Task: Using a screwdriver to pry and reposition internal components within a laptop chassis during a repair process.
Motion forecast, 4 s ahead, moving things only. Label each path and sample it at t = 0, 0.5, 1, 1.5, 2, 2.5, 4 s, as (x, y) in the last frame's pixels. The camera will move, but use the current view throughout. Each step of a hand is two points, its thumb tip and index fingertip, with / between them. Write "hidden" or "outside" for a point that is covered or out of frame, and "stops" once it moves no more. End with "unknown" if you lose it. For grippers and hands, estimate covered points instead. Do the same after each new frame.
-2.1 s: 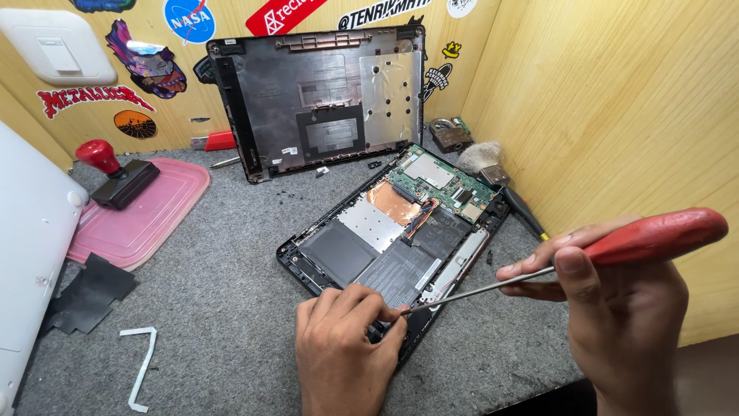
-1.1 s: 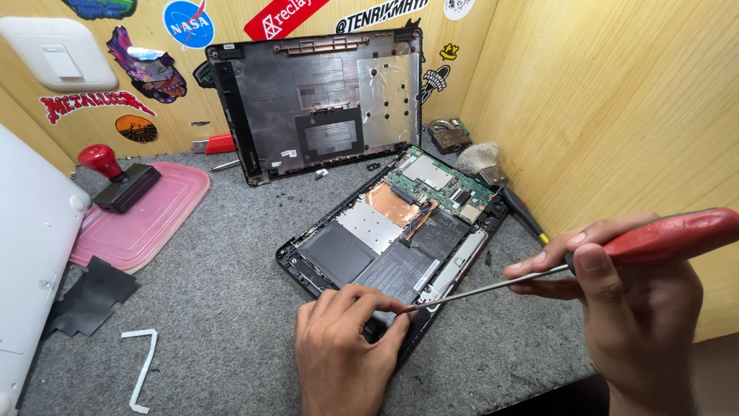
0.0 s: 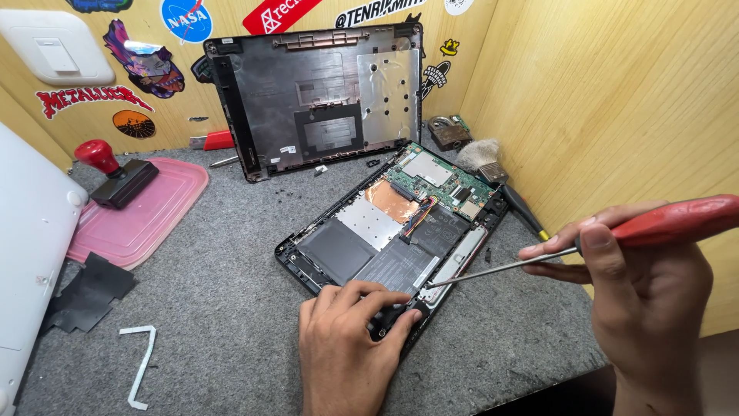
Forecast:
red-handled screwdriver: (595, 244) (576, 238) (573, 239) (573, 237) (573, 237) (503, 207) (540, 220)
left hand: (417, 313)/(407, 300) (415, 312)/(406, 303) (416, 312)/(407, 303) (415, 310)/(407, 303) (416, 311)/(407, 305) (412, 315)/(405, 304) (421, 304)/(410, 281)
right hand: (594, 226)/(591, 227) (567, 222)/(560, 232) (567, 221)/(555, 234) (566, 221)/(558, 229) (565, 223)/(558, 229) (482, 203)/(485, 202) (527, 205)/(534, 203)

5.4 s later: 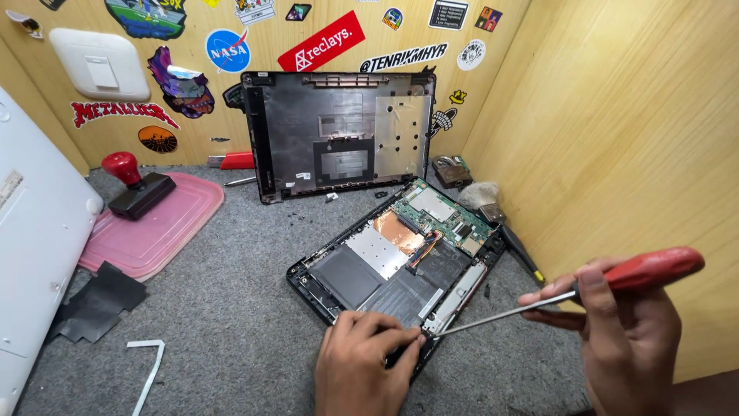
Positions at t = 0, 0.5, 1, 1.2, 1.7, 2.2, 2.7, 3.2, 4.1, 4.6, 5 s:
red-handled screwdriver: (574, 294) (560, 306) (557, 312) (557, 313) (555, 310) (549, 307) (560, 305) (562, 310) (565, 314) (561, 306) (564, 304)
left hand: (424, 342)/(416, 331) (408, 340)/(402, 334) (408, 340)/(403, 335) (409, 341)/(403, 335) (409, 338)/(405, 338) (419, 340)/(412, 342) (407, 339)/(399, 350) (408, 341)/(394, 356) (403, 337)/(393, 350) (399, 336)/(392, 352) (403, 339)/(403, 340)
right hand: (591, 273)/(580, 277) (571, 289)/(567, 291) (575, 291)/(563, 302) (576, 295)/(569, 294) (574, 289)/(562, 300) (546, 290)/(541, 297) (575, 290)/(571, 287) (578, 293)/(575, 288) (581, 316)/(579, 295) (580, 301)/(566, 289) (584, 300)/(568, 288)

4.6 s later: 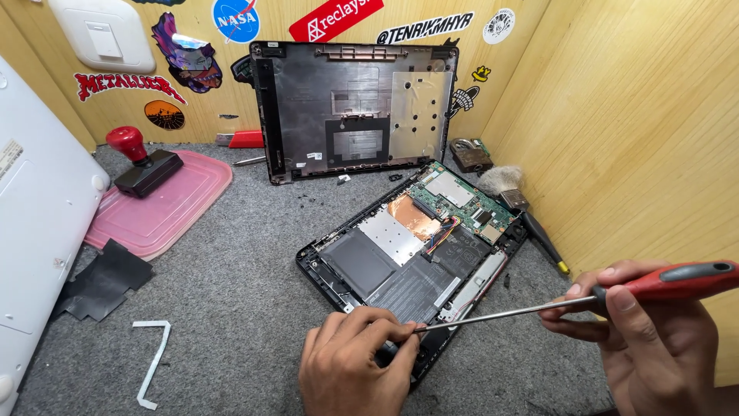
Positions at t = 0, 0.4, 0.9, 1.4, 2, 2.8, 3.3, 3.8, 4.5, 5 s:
red-handled screwdriver: (595, 299) (598, 298) (620, 289) (612, 295) (611, 296) (610, 298) (603, 297) stops
left hand: (413, 324)/(406, 342) (418, 328)/(417, 329) (424, 327)/(420, 313) (425, 329)/(423, 326) (425, 330)/(425, 323) (427, 331)/(427, 325) (423, 335)/(425, 328) stops
right hand: (618, 296)/(601, 281) (623, 295)/(604, 280) (649, 286)/(633, 274) (641, 293)/(623, 278) (639, 293)/(621, 281) (638, 295)/(620, 280) (629, 295)/(614, 279) (635, 295)/(619, 280) (628, 296)/(614, 279) (626, 296)/(612, 279)

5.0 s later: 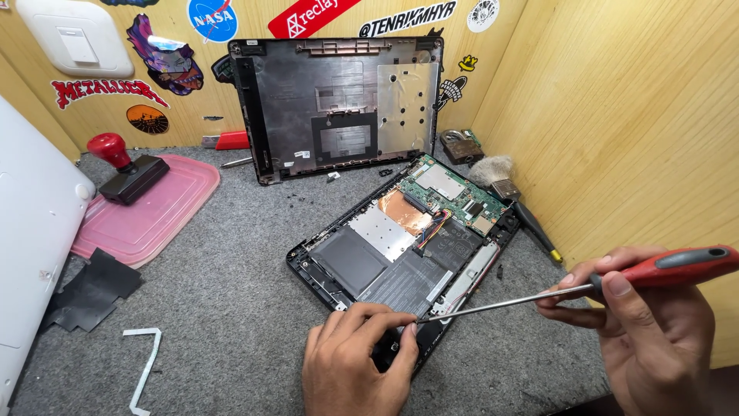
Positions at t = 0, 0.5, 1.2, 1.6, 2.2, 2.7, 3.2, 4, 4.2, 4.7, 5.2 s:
red-handled screwdriver: (590, 287) (587, 286) (586, 287) (588, 288) (576, 225) (563, 221) (549, 223) hidden hidden hidden hidden
left hand: (411, 329)/(414, 324) (412, 329)/(415, 324) (416, 331)/(417, 325) (427, 337)/(419, 316) (421, 339)/(416, 313) (420, 338)/(416, 314) (421, 338)/(416, 316) (669, 173)/(656, 172) (676, 195)/(670, 182) (580, 175)/(590, 152) (602, 172)/(621, 162)
right hand: (615, 283)/(601, 267) (604, 282)/(598, 271) (599, 281)/(597, 269) (602, 282)/(598, 270) (571, 213)/(579, 204) (554, 213)/(565, 202) (542, 220)/(551, 205) (519, 225)/(528, 203) (517, 251)/(541, 260) (534, 205)/(507, 181) (499, 244)/(502, 225)

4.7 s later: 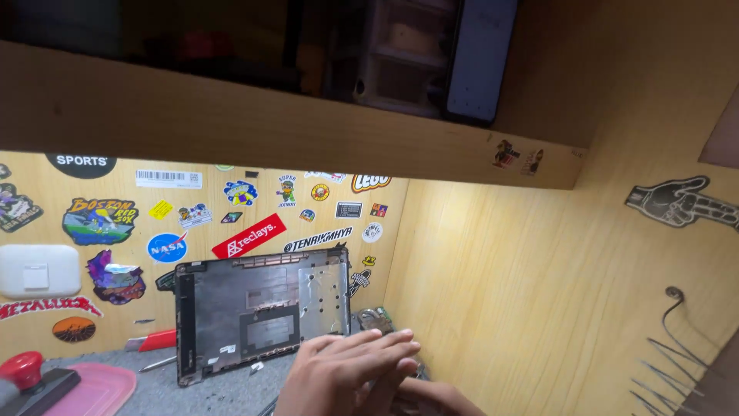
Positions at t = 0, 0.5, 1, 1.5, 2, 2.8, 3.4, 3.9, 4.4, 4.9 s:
red-handled screwdriver: hidden hidden hidden (376, 386) (377, 386) (377, 385) hidden hidden (408, 409) outside
left hand: (410, 367)/(419, 346) (399, 374)/(415, 363) (421, 390)/(438, 377) (407, 377)/(418, 370) (398, 371)/(411, 367) (408, 380)/(424, 369) (409, 367)/(420, 355) (424, 381)/(429, 377) (331, 370)/(351, 348) (237, 368)/(251, 384)
right hand: (402, 387)/(384, 366) outside/(376, 409) outside outside/(353, 377) outside outside/(390, 413) outside/(363, 390) outside/(375, 400) outside outside

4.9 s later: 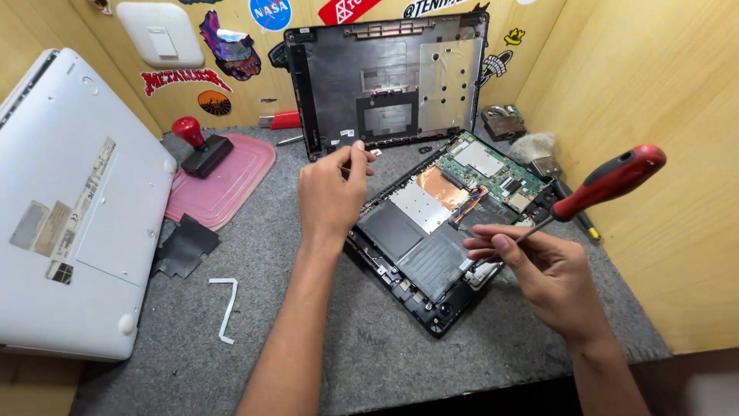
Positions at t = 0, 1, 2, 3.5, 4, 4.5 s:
red-handled screwdriver: (559, 213) (572, 207) (631, 189) (531, 210) (528, 215) (513, 211)
left hand: (361, 144)/(375, 162) (359, 154)/(372, 174) (361, 162)/(371, 183) (171, 205)/(156, 187) (173, 195)/(163, 185) (195, 369)/(185, 346)
right hand: (497, 244)/(476, 229) (506, 238)/(486, 222) (550, 203)/(512, 203) (535, 202)/(500, 207) (539, 203)/(507, 209) (549, 214)/(510, 207)

